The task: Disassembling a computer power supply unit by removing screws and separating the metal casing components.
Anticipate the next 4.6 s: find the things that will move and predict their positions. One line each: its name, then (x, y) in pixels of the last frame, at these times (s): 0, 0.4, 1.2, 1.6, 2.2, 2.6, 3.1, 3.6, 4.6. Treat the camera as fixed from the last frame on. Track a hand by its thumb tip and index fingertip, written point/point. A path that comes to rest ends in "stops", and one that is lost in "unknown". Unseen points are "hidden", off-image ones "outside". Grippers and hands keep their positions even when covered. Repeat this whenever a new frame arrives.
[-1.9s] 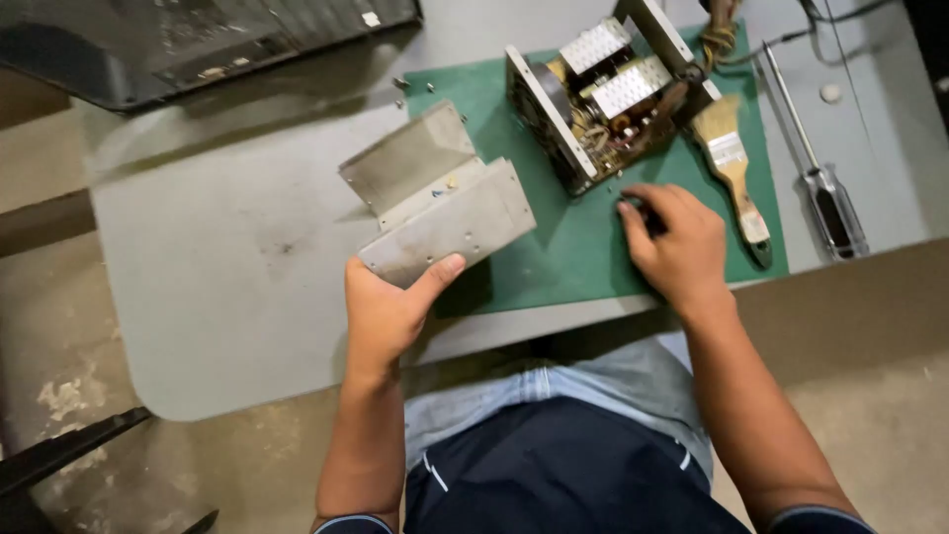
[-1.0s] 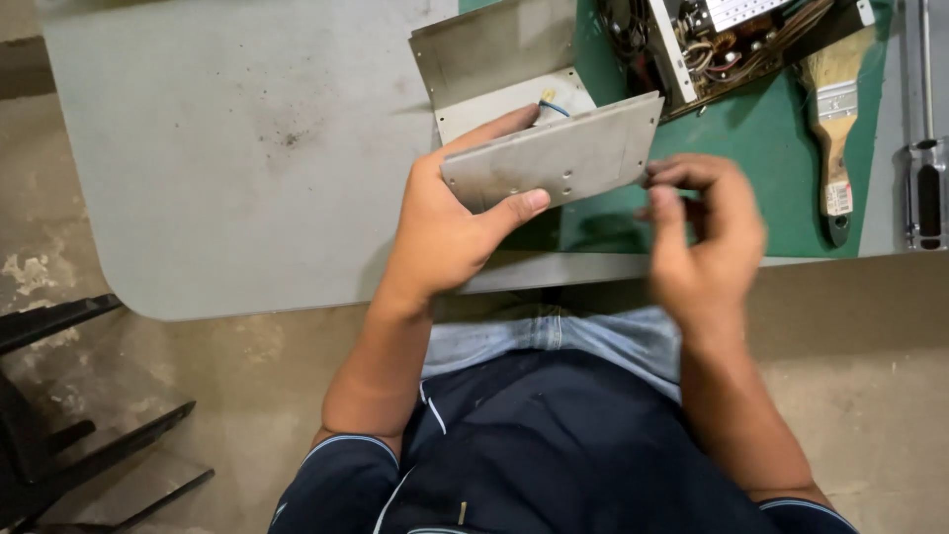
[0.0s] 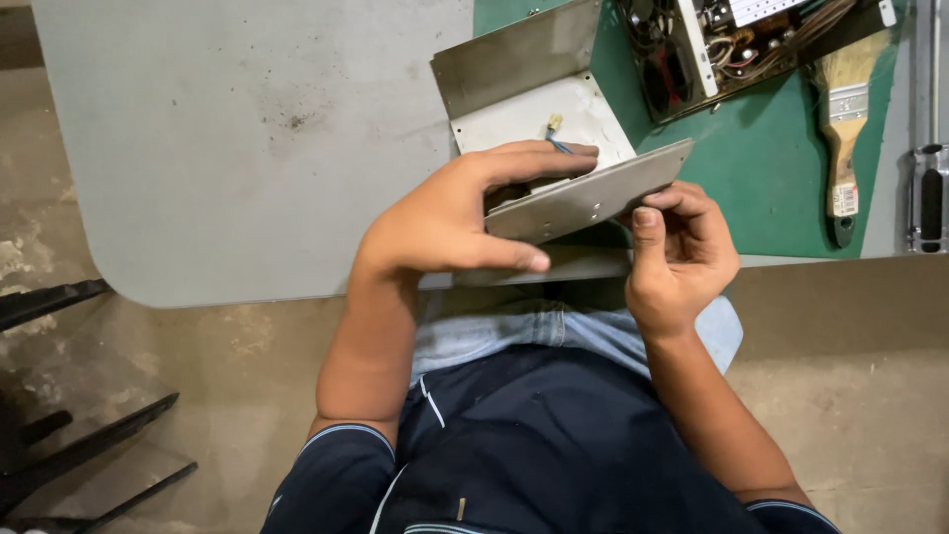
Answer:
U-shaped grey metal cover: (552, 126) (545, 128) (549, 122) (564, 108) (570, 111) (593, 116) (600, 113) (607, 112) (609, 122)
small metal screw: (641, 205) (628, 210) (616, 207) (622, 201) (615, 205) (635, 199) (650, 173) (655, 162) (649, 174)
left hand: (552, 267)/(592, 160) (540, 258)/(577, 176) (551, 226)/(566, 162) (563, 214)/(584, 157) (568, 221)/(594, 151) (605, 219)/(621, 150) (606, 213)/(611, 140) (630, 187)/(623, 148) (622, 196)/(615, 154)
right hand: (648, 207)/(650, 206) (637, 213)/(638, 210) (623, 210)/(628, 208) (632, 202)/(636, 202) (623, 204)/(632, 201) (635, 196)/(651, 193) (646, 167)/(664, 167) (652, 161)/(674, 155) (645, 180)/(673, 163)

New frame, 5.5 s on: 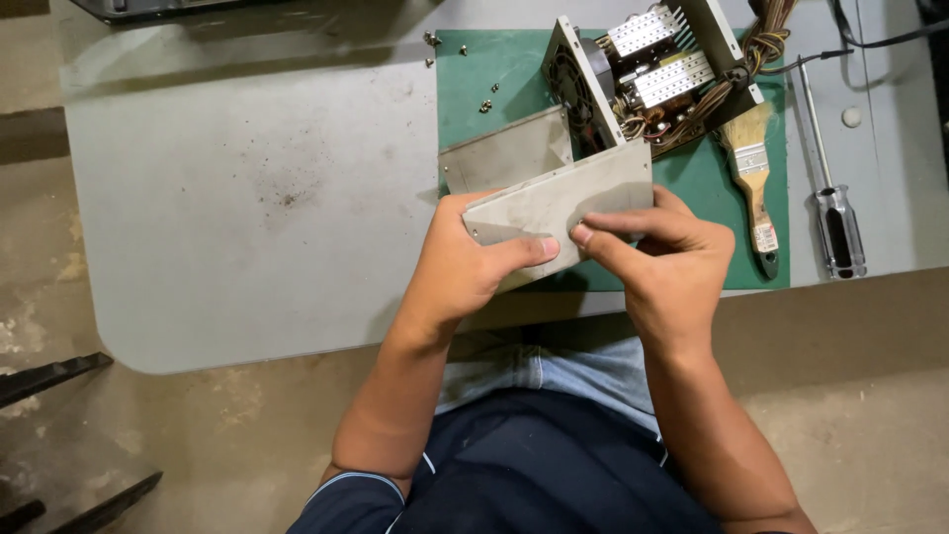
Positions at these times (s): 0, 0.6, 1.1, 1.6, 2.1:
left hand: (561, 243)/(556, 221) (561, 229)/(551, 207) (563, 215)/(561, 204) (563, 209)/(557, 193) (562, 209)/(558, 187)
right hand: (576, 227)/(594, 216) (573, 225)/(595, 211) (592, 245)/(614, 202) (585, 201)/(601, 196) (581, 206)/(598, 196)

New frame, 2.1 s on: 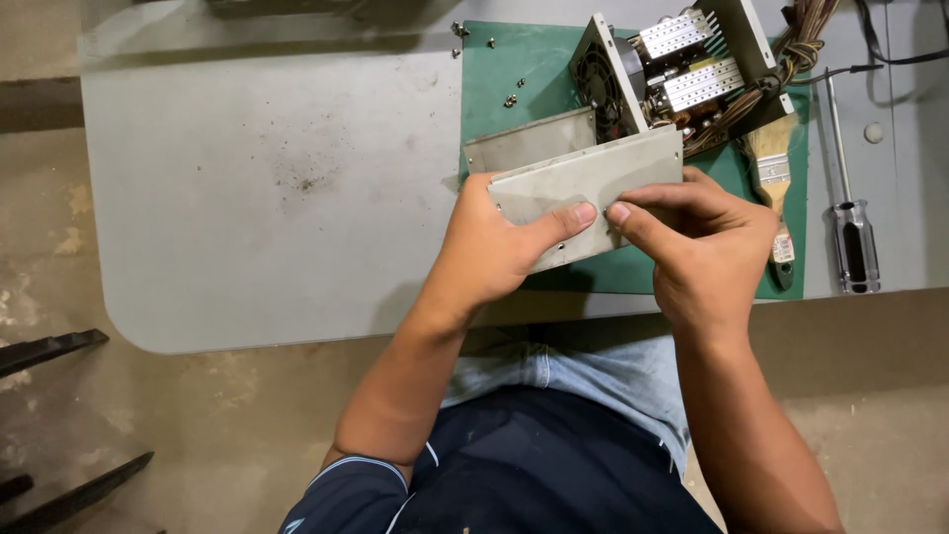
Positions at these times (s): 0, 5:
left hand: (594, 208)/(588, 186) (627, 245)/(607, 232)

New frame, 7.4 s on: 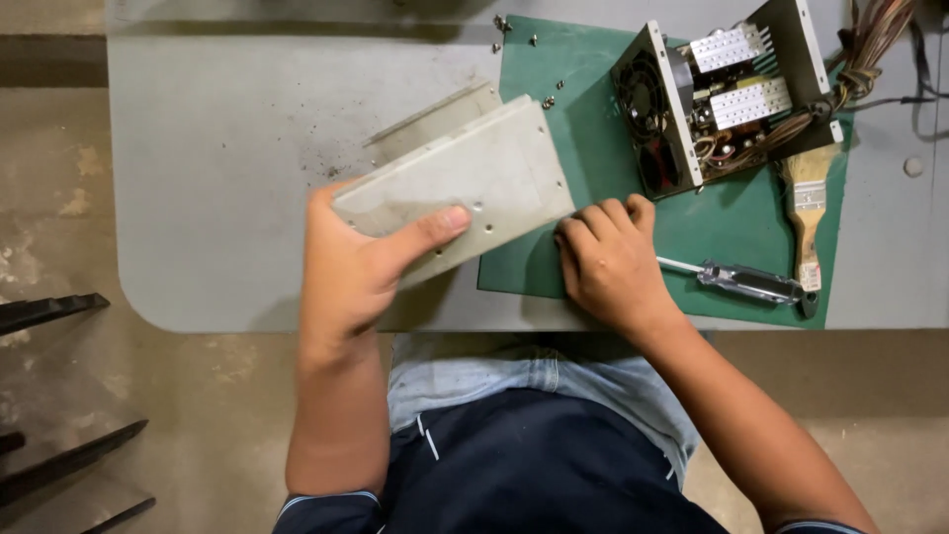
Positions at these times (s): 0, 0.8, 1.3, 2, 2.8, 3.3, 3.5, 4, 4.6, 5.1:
U-shaped grey metal cover: (457, 178) (504, 202) (502, 203) (499, 206) (516, 209) (512, 209) (511, 210) (512, 201) stops
small metal screw: hidden (558, 237) (535, 230) (546, 243) (554, 250) (552, 247) (552, 246) (559, 240) (550, 236) (548, 240)
left hand: (466, 215)/(447, 207) (516, 223)/(509, 220) (523, 237)/(512, 228) (526, 246)/(522, 220) (544, 252)/(543, 217) (539, 252)/(536, 246) (545, 269)/(536, 248) (543, 254)/(531, 240) (539, 248)/(526, 242) (546, 250)/(537, 231)
right hand: (565, 232)/(571, 233) (564, 237)/(564, 239) (545, 230)/(542, 224) (555, 241)/(555, 233) (560, 245)/(565, 243) (555, 245)/(558, 240) (559, 245)/(556, 239) (577, 230)/(573, 233) (568, 227)/(558, 229) (574, 228)/(555, 236)

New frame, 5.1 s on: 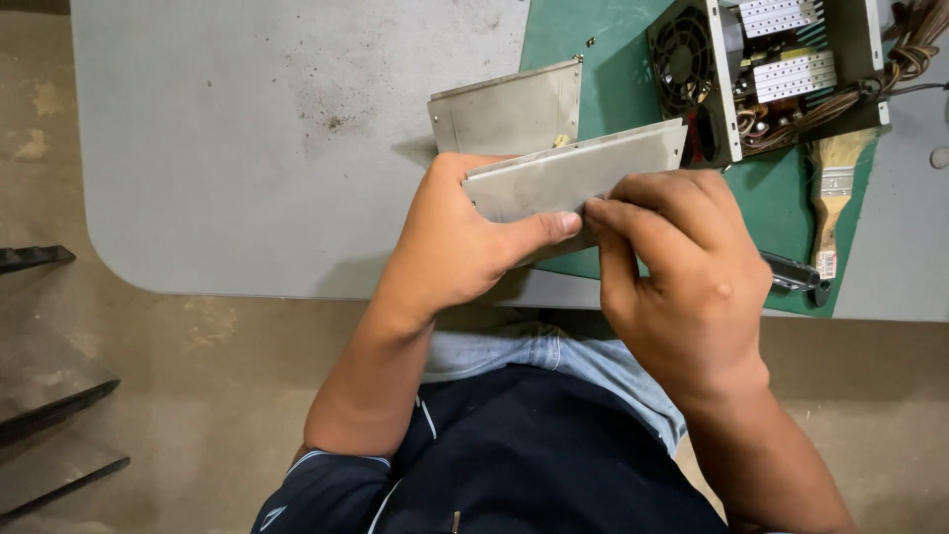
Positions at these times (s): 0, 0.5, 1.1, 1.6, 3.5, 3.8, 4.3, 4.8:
U-shaped grey metal cover: (549, 160) (555, 161) (557, 161) (566, 143) (578, 167) (594, 170) (602, 173) (600, 176)
screwdriver with clear and black handle: (789, 274) (789, 274) (789, 274) (789, 274) (933, 213) outside hidden (877, 269)
small metal screw: (584, 208) (589, 211) (581, 185) (594, 171) (597, 185) (611, 186) (622, 192) (621, 191)
left hand: (582, 219)/(570, 198) (581, 219)/(570, 185) (582, 194)/(561, 162) (589, 183)/(557, 155) (591, 198)/(576, 170) (606, 195)/(590, 169) (616, 201)/(596, 164) (613, 202)/(598, 162)
right hand: (615, 196)/(594, 204) (592, 204)/(719, 88) (610, 189)/(629, 114) (749, 289)/(713, 316) (846, 387)/(938, 175) outside (921, 283)/(930, 263) (913, 280)/(892, 245)

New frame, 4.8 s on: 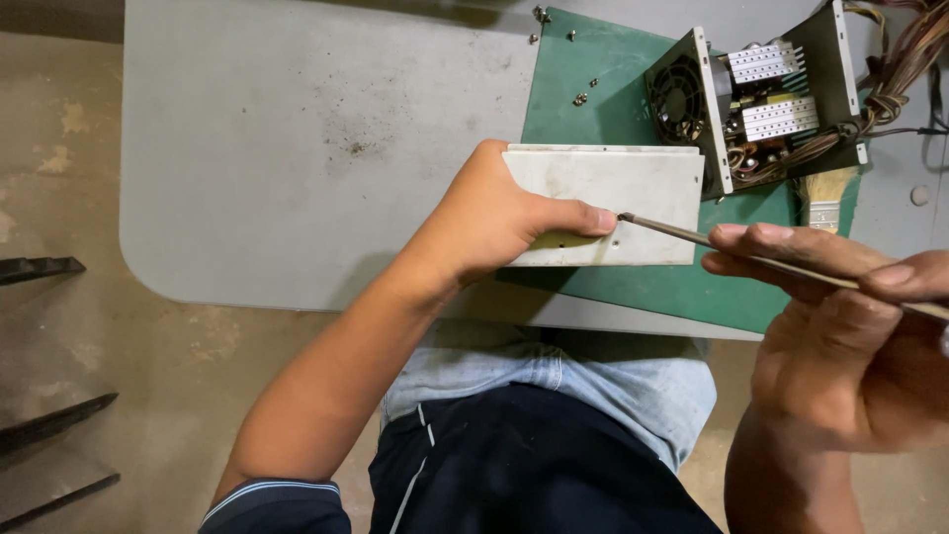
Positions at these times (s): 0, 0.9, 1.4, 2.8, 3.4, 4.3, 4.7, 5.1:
U-shaped grey metal cover: (602, 203) (604, 206) (572, 163) (621, 177) (621, 177) (569, 188) (584, 175) (620, 181)
screwdriver with clear and black handle: (808, 273) (793, 245) (872, 263) outside outside outside (945, 301) outside
small metal screw: (621, 217) (630, 213) (733, 246) (718, 283) (712, 296) (690, 304) (657, 296) (663, 270)
left hand: (614, 227)/(600, 191) (611, 231)/(599, 195) (593, 261)/(610, 244) (742, 301)/(741, 281) (725, 347)/(730, 212) (543, 282)/(578, 237) (572, 266)/(596, 228) (600, 241)/(599, 197)
right hand: (876, 299)/(859, 269) (935, 280)/(855, 229) outside (940, 293)/(922, 274) outside (913, 314)/(897, 295) (881, 310)/(862, 293) (925, 321)/(917, 306)

